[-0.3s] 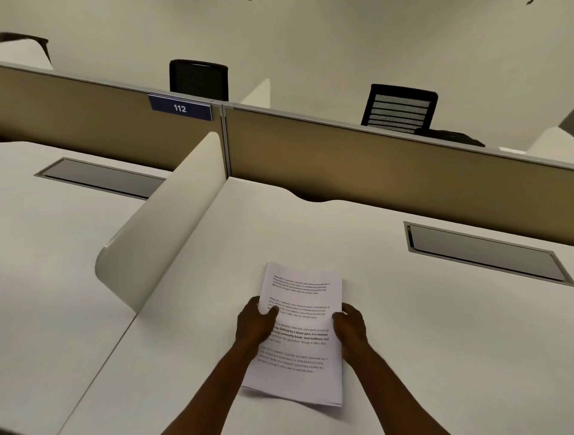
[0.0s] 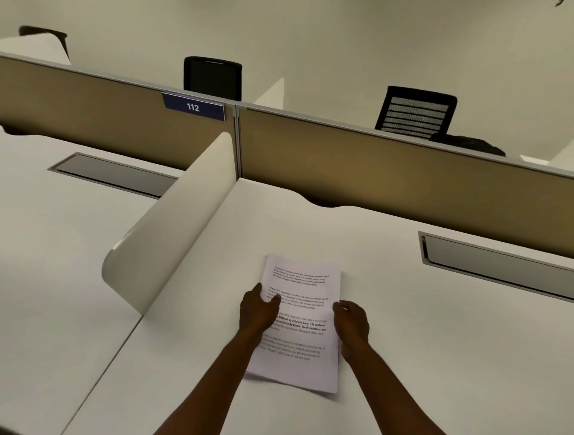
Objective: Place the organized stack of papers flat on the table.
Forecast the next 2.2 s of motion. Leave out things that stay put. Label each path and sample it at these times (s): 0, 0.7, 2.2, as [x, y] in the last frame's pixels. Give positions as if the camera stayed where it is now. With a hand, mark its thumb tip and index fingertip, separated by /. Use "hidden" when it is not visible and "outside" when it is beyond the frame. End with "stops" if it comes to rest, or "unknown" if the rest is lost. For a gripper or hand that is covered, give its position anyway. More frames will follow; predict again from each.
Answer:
stack of printed white papers: [298, 320] [283, 292] [255, 215]
left hand: [278, 294]/[256, 283] [250, 269]/[253, 263] [235, 201]/[230, 198]
right hand: [337, 305]/[336, 303] [319, 283]/[320, 275] [286, 209]/[287, 209]

